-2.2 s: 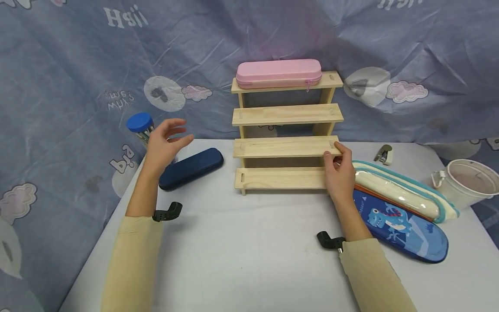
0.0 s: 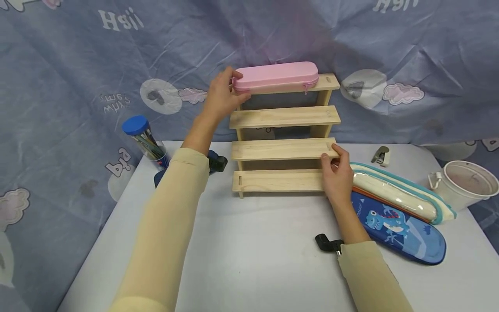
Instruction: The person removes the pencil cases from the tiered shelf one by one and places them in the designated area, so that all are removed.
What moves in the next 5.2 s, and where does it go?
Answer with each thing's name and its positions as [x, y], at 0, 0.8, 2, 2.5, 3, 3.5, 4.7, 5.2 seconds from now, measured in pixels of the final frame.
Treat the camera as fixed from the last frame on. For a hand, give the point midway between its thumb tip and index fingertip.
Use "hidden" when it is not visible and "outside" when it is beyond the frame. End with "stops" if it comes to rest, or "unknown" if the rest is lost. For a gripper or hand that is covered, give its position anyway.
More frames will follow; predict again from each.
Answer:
pink pencil case: [275, 77] [275, 86] [262, 112] [260, 132] [250, 147] [241, 157] [200, 172] [188, 179]
left hand: [250, 86] [250, 95] [233, 125] [230, 144] [222, 158] [214, 171] [173, 191] [161, 198]

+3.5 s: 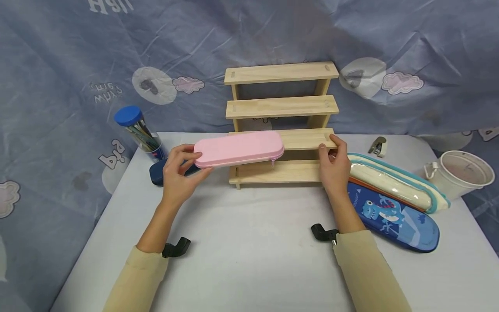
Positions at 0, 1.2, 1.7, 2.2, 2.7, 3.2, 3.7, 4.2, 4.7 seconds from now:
pink pencil case: [239, 149] [196, 165] [184, 172] [178, 179] [178, 186] [179, 189] stops
left hand: [210, 164] [169, 184] [157, 192] [154, 198] [155, 204] [156, 207] [156, 207] [155, 207] [153, 204]

